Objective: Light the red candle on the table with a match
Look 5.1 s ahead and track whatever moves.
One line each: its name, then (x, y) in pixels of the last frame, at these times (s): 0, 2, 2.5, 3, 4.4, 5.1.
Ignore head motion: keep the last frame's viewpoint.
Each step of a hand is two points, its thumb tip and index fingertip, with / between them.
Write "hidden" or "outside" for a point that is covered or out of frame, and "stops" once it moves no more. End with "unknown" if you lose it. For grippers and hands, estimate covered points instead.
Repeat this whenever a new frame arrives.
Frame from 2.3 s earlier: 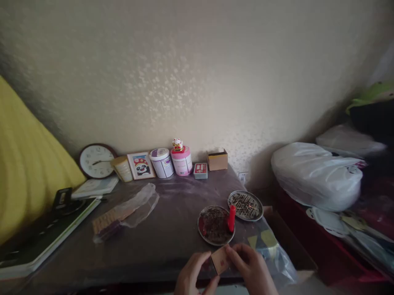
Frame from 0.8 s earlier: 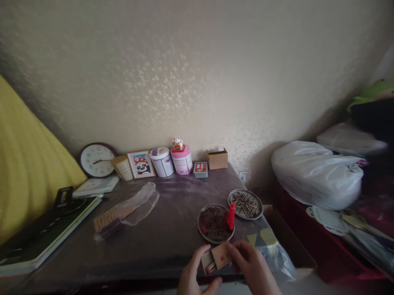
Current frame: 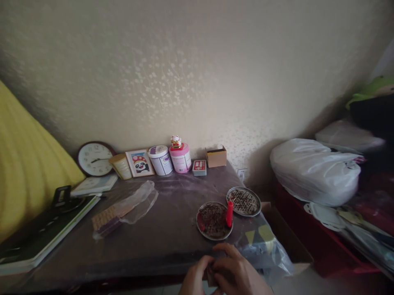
small brown matchbox: (211, 275) (216, 254) hidden hidden (215, 257) (215, 260)
left hand: (216, 291)/(219, 268) (216, 259)/(213, 247) unknown
right hand: (222, 277)/(213, 284) (222, 250)/(223, 258) unknown

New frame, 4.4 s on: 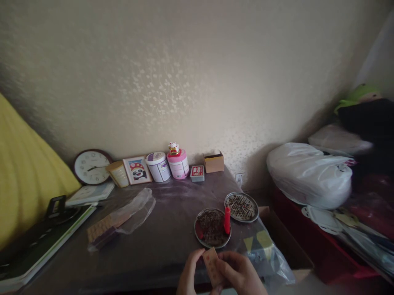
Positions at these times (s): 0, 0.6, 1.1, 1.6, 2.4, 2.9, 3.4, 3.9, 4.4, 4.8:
small brown matchbox: (212, 266) (213, 269) (202, 260) (201, 258) (204, 262) (204, 263) (194, 258) (196, 260) (205, 264) (181, 255)
wooden matchstick: hidden hidden (226, 250) (222, 237) (222, 253) (221, 246) (221, 240) (224, 247) (218, 262) (218, 247)
right hand: (215, 258)/(210, 263) (213, 261)/(212, 267) (219, 254)/(217, 245) (229, 246)/(224, 241) (229, 255)/(225, 253) unknown

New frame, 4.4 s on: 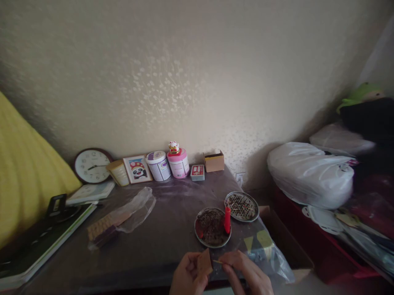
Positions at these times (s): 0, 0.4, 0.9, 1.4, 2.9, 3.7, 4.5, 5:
small brown matchbox: (204, 264) (181, 255) (155, 245) (155, 243) (161, 236) (159, 236) stops
wooden matchstick: (218, 262) (218, 247) (228, 236) (228, 237) (226, 236) (226, 235) (233, 218) (234, 208)
right hand: (225, 266)/(221, 265) (229, 248)/(223, 250) (239, 235)/(234, 244) (234, 236)/(231, 238) (229, 231)/(229, 238) (229, 231)/(228, 236) (241, 220)/(239, 221) (241, 210)/(240, 214)

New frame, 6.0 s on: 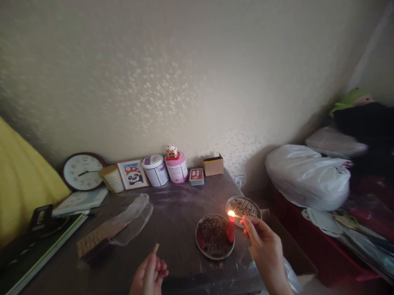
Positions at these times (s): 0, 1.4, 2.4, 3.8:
small brown matchbox: (155, 252) (150, 253) (147, 255) (147, 255)
wooden matchstick: (237, 216) (208, 242) stops
left hand: (153, 254)/(154, 259) (147, 254)/(152, 253) (145, 256)/(150, 261) (144, 256)/(150, 256)
right hand: (244, 219)/(243, 224) (214, 242)/(210, 247) (212, 241)/(208, 245) (211, 240)/(207, 246)

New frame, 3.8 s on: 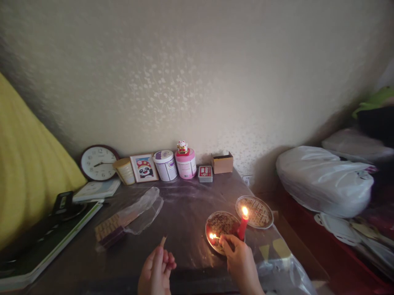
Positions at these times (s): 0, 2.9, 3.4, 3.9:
small brown matchbox: (162, 245) (226, 285) (227, 288) (225, 276)
right hand: (222, 236)/(218, 242) (232, 273)/(233, 278) (230, 269)/(233, 284) (231, 275)/(228, 278)

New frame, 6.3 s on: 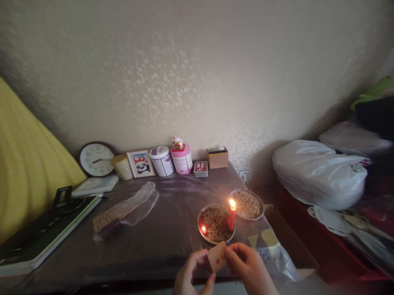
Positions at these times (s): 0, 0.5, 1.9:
small brown matchbox: (217, 256) (215, 258) (209, 280)
left hand: (208, 273)/(205, 253) (207, 276)/(206, 253) outside/(220, 270)
right hand: (223, 246)/(225, 259) (219, 251)/(222, 260) (217, 282)/(210, 287)

